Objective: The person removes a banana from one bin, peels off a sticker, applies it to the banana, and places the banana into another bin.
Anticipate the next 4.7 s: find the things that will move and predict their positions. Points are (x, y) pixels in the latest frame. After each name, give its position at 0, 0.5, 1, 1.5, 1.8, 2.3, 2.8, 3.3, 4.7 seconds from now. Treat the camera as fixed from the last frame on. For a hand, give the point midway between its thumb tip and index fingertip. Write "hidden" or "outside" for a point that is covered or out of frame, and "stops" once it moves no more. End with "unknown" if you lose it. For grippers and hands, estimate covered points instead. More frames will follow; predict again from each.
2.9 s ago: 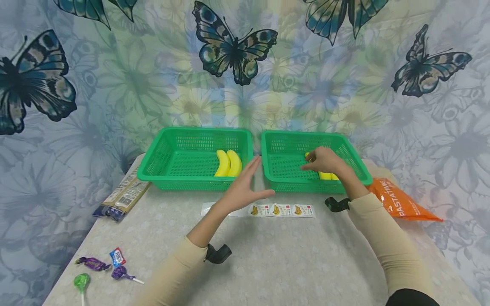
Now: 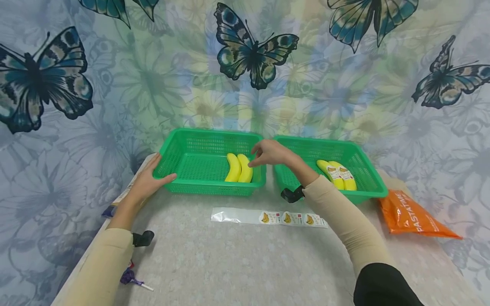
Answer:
yellow banana: (247, 168) (247, 168) (247, 168) (247, 168) (247, 168) (246, 170) (247, 170) (247, 170) (260, 164)
right hand: (243, 160) (234, 152) (232, 151) (229, 157) (227, 158) (223, 164) (223, 164) (224, 163) (253, 156)

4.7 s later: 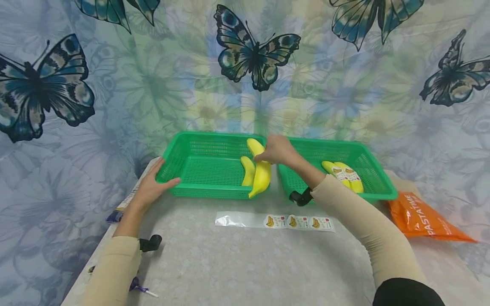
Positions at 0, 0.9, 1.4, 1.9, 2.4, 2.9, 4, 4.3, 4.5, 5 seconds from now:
yellow banana: (263, 167) (282, 232) (285, 255) (288, 264) stops
right hand: (256, 160) (270, 221) (276, 244) (279, 253) (281, 254) (281, 255) (278, 254) stops

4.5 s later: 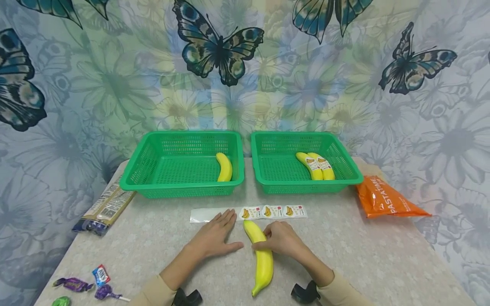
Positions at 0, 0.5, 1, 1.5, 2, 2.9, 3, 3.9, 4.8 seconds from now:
right hand: (252, 246) (253, 243) (253, 217) (242, 212) (240, 213) (241, 212) (241, 212) (240, 211) (247, 208)

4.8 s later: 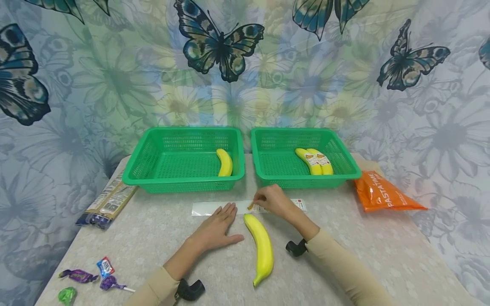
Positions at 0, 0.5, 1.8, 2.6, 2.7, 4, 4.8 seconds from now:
white banana-print sticker: (255, 207) (262, 204) (268, 210) (263, 237) stops
left hand: (233, 222) (233, 220) (250, 239) (250, 238) (250, 238) (249, 231) unknown
right hand: (248, 202) (257, 198) (266, 204) (259, 230) stops

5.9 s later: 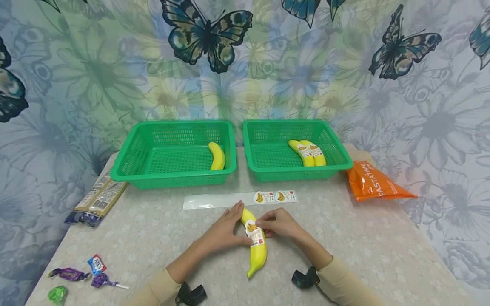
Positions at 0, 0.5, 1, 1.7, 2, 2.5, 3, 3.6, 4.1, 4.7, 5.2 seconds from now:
yellow banana: (257, 241) (258, 241) (260, 240) (260, 240) (259, 240) (259, 241) (259, 240) (260, 241) (260, 242) (267, 236) (286, 217)
white banana-print sticker: (255, 234) (256, 234) (257, 234) (257, 234) (257, 234) (257, 235) (256, 234) (256, 235) (256, 235) (263, 229) (283, 212)
left hand: (243, 222) (242, 217) (242, 216) (242, 216) (242, 216) (243, 185) (252, 160) (256, 151) unknown
right hand: (250, 224) (250, 224) (252, 224) (252, 226) (252, 227) (252, 228) (252, 231) (251, 230) (251, 230) (258, 224) (278, 206)

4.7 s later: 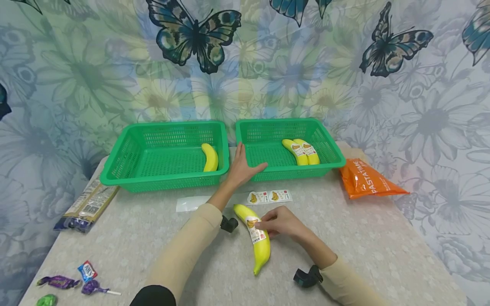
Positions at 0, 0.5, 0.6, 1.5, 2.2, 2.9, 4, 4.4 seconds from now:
yellow banana: (260, 237) (279, 217) (284, 211) (293, 143) (286, 140) (287, 150) (284, 154) (285, 155)
white banana-print sticker: (256, 230) (276, 212) (280, 206) (289, 138) (283, 136) (285, 147) (284, 153) (287, 155)
right hand: (251, 225) (271, 206) (274, 200) (284, 133) (279, 134) (280, 146) (279, 150) (278, 151)

